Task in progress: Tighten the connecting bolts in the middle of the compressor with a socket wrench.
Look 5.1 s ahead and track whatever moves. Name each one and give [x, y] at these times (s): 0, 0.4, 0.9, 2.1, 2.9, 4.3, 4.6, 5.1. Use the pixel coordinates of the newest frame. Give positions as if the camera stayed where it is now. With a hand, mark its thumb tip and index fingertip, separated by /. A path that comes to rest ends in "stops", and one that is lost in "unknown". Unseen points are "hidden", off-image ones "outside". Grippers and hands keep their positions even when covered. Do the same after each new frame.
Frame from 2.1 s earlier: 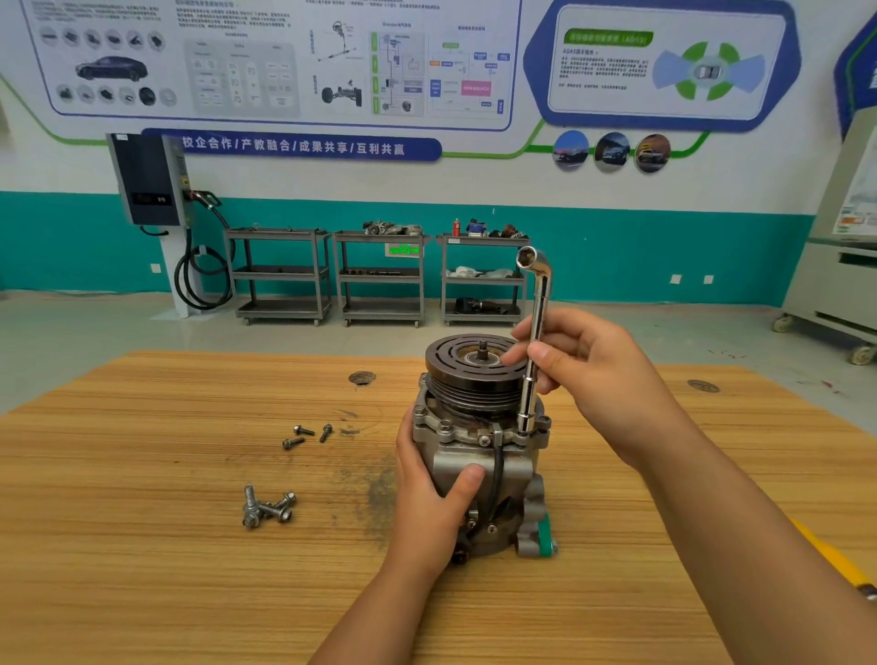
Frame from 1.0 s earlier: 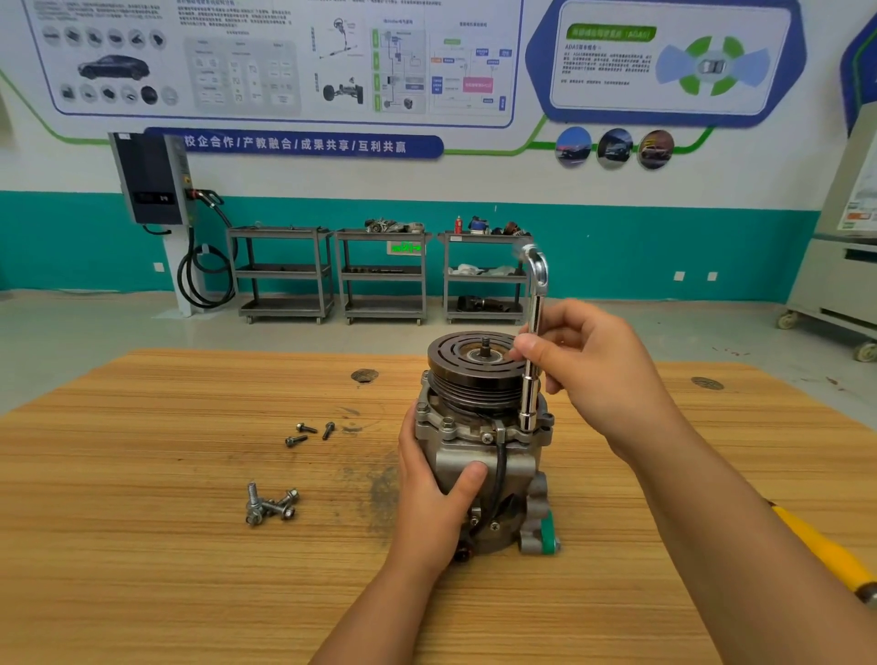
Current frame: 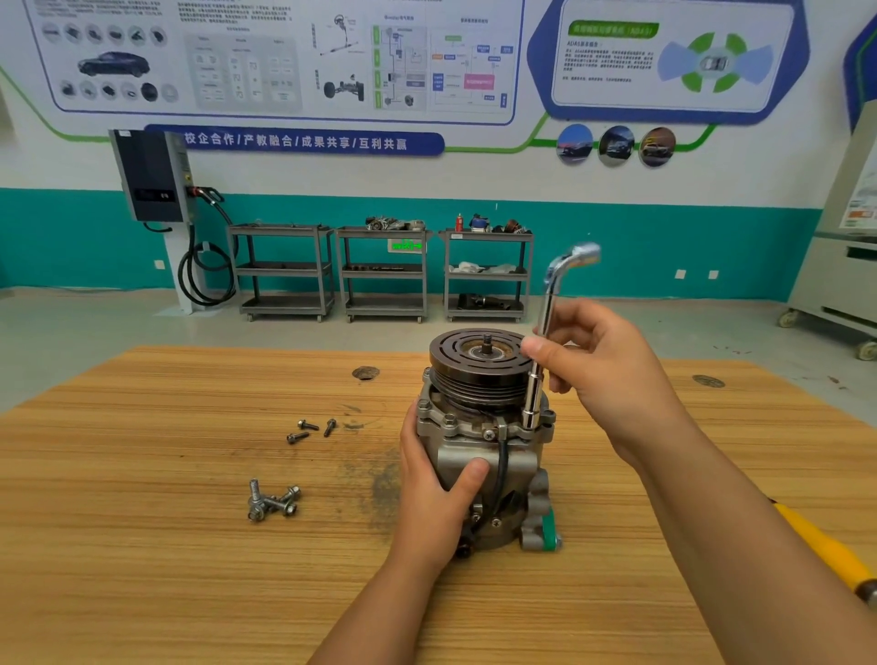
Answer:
L-shaped chrome socket wrench: [544, 329] [549, 334] [540, 330] [548, 336] [536, 334] [558, 476] stops
left hand: [491, 459]/[421, 395] [490, 460]/[424, 396] [490, 459]/[424, 394] [490, 458]/[424, 395] [490, 458]/[424, 395] [360, 428]/[354, 425] [337, 426]/[345, 421] [337, 424]/[338, 426]
right hand: [521, 334]/[526, 320] [532, 345]/[516, 338] [523, 340]/[519, 337] [521, 341]/[526, 331] [510, 341]/[516, 337] [555, 436]/[535, 434] stops

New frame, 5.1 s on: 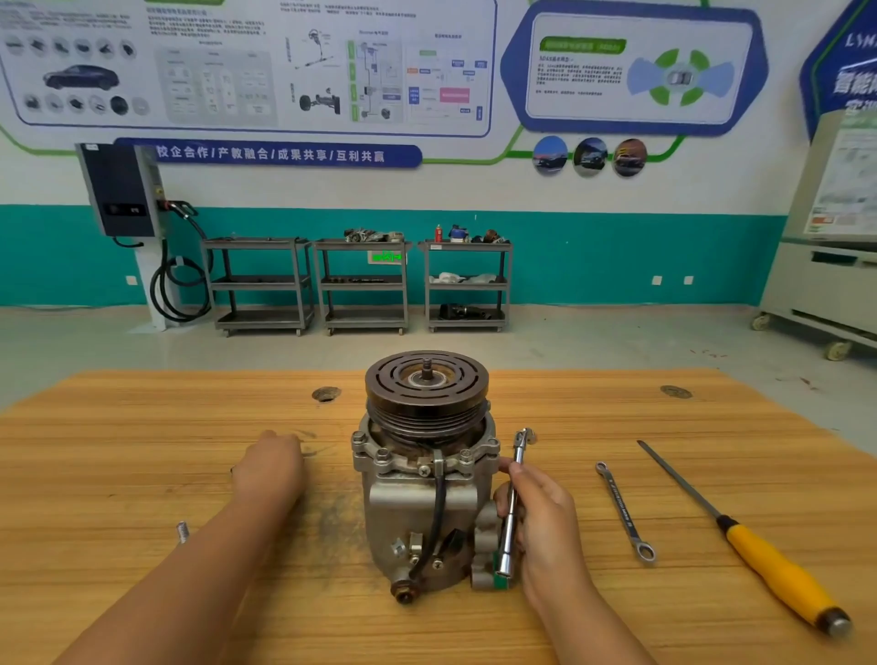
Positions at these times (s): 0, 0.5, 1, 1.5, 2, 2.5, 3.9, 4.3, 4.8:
L-shaped chrome socket wrench: [514, 505] [512, 507] [512, 505] [512, 506] [513, 506] [551, 477] [494, 346] [500, 345] [506, 346]
left hand: [288, 452]/[290, 455] [316, 429]/[322, 422] [496, 449]/[499, 433] [488, 430]/[478, 427] [498, 444]/[497, 441] [426, 487]/[358, 422] [422, 494]/[360, 429] stops
right hand: [510, 464]/[489, 460] [508, 467]/[487, 463] [507, 467]/[486, 466] [505, 464]/[485, 463] [504, 466]/[487, 468] [573, 445]/[543, 452] [480, 341]/[483, 349] [493, 347]/[482, 334] [491, 348]/[486, 342]

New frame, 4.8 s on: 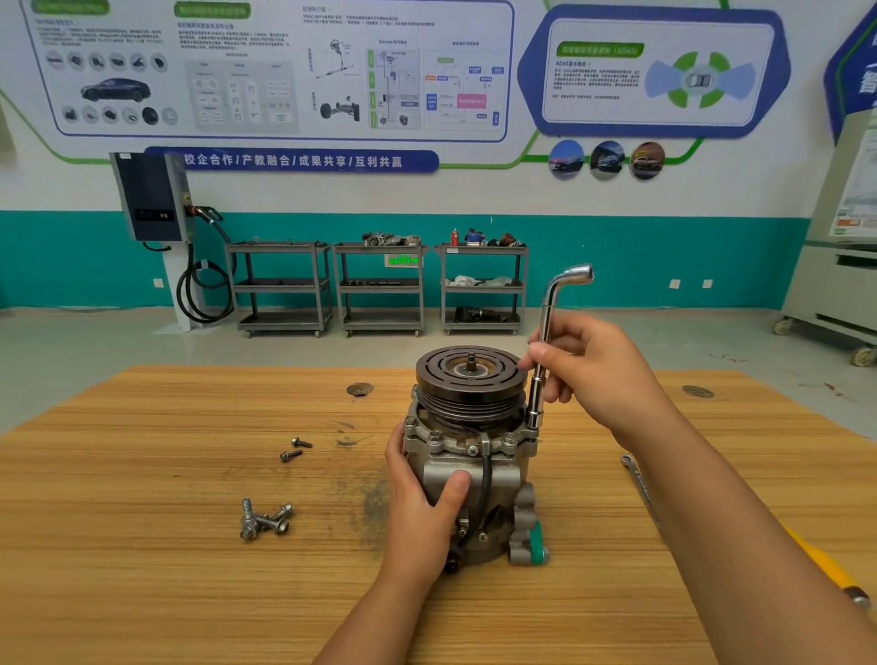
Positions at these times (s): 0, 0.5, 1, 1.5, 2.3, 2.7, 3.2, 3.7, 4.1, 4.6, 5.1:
L-shaped chrome socket wrench: [544, 340] [543, 342] [543, 342] [538, 340] [536, 344] [538, 344] [573, 287] [591, 388] [542, 452] [544, 467] [533, 469]
gray metal compressor with pulley: [470, 457] [470, 457] [470, 457] [469, 456] [469, 457] [469, 457] [471, 456] [470, 456] [470, 457] [451, 457] [456, 456]
left hand: [472, 471]/[409, 415] [473, 469]/[410, 413] [472, 469]/[409, 413] [471, 469]/[409, 413] [470, 470]/[410, 413] [472, 471]/[411, 412] [468, 468]/[410, 413] [466, 466]/[413, 415] [460, 467]/[419, 420] [429, 438]/[391, 411] [477, 476]/[378, 404]
right hand: [530, 342]/[526, 337] [516, 346]/[531, 341] [527, 354]/[523, 349] [531, 342]/[522, 336] [528, 345]/[516, 340] [528, 347]/[519, 341] [541, 292]/[564, 298] [586, 373]/[568, 385] [539, 410]/[512, 429] [531, 431]/[508, 433] [528, 428]/[496, 443]

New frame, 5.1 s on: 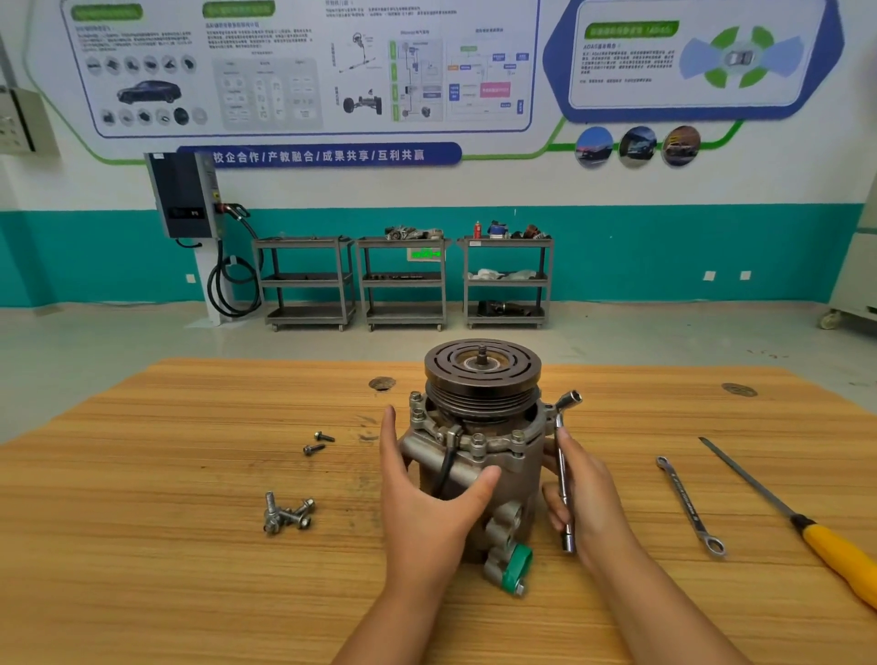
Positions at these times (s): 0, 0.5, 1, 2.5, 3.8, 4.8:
L-shaped chrome socket wrench: [562, 470] [594, 470] [567, 450] [596, 479] [594, 483] [598, 458]
gray metal compressor with pulley: [481, 455] [502, 455] [481, 449] [492, 453] stops
small dark flange bolt: [312, 448] [312, 448] [312, 448] [313, 448] [495, 430] hidden
left hand: [504, 476]/[400, 400] [473, 467]/[396, 394] [412, 436]/[421, 436] [304, 430]/[300, 425] [487, 431]/[510, 400] [479, 445]/[516, 411]
right hand: [557, 426]/[523, 442] [591, 429]/[557, 438] [550, 422]/[535, 405] [590, 420]/[561, 424] [586, 424]/[558, 421] [575, 422]/[565, 465]

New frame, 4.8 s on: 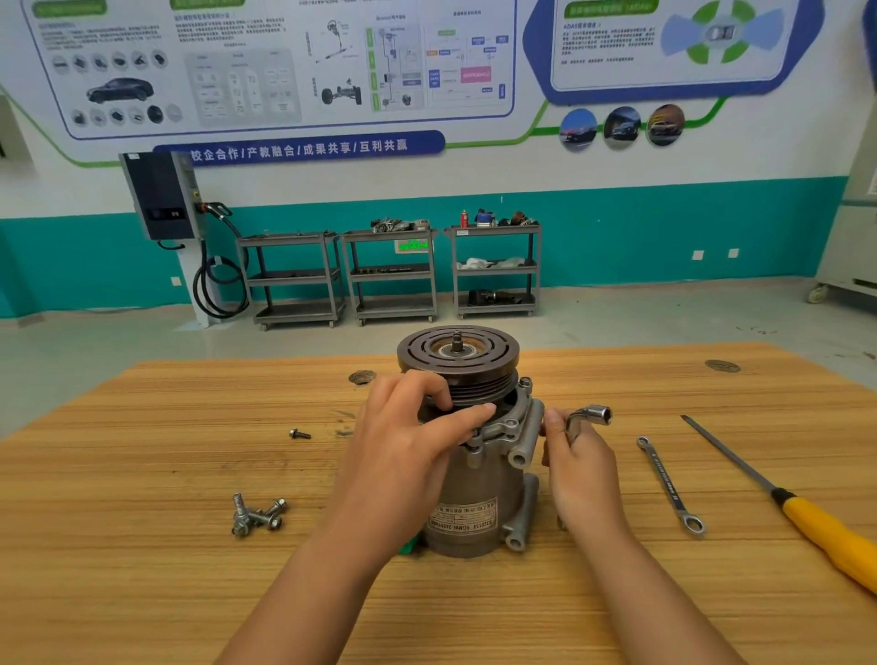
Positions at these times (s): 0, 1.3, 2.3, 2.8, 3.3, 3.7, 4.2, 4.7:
L-shaped chrome socket wrench: [573, 441] [511, 310] [476, 322] [483, 321] [489, 324] [480, 324] stops
left hand: [446, 434]/[482, 398] [472, 476]/[377, 399] stops
right hand: [548, 406]/[540, 450] [493, 326]/[475, 330] [456, 319]/[451, 319] [471, 328]/[455, 322] [469, 347]/[456, 343] [470, 337]/[448, 331] [467, 333]/[451, 327] [460, 334]/[452, 332]

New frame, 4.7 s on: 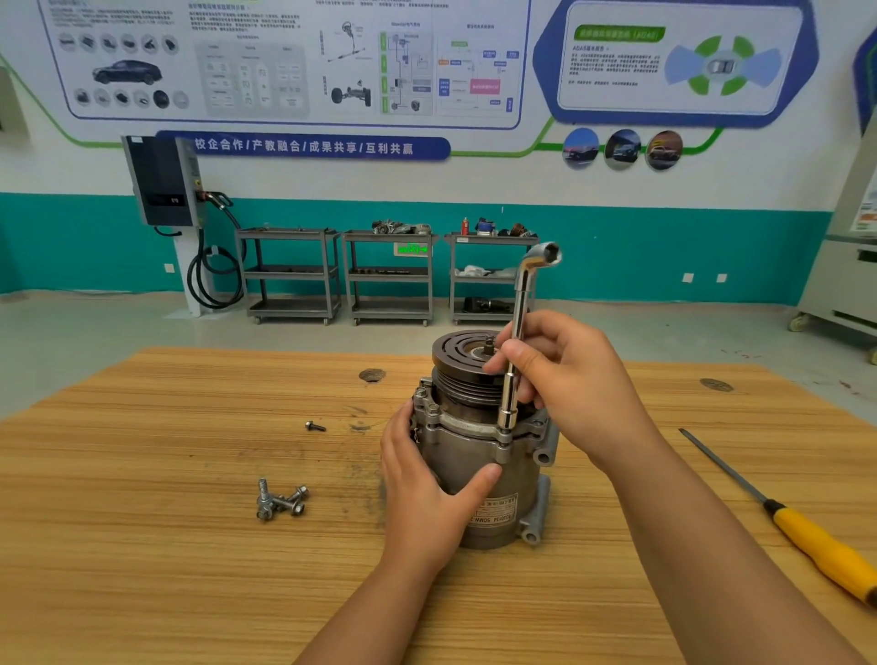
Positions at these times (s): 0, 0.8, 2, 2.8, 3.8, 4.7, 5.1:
right hand: [500, 338]/[495, 336] [503, 339]/[491, 335] [489, 348]/[508, 349] [518, 343]/[493, 342] [520, 325]/[503, 316] [487, 338]/[513, 345] [489, 348]/[511, 354]

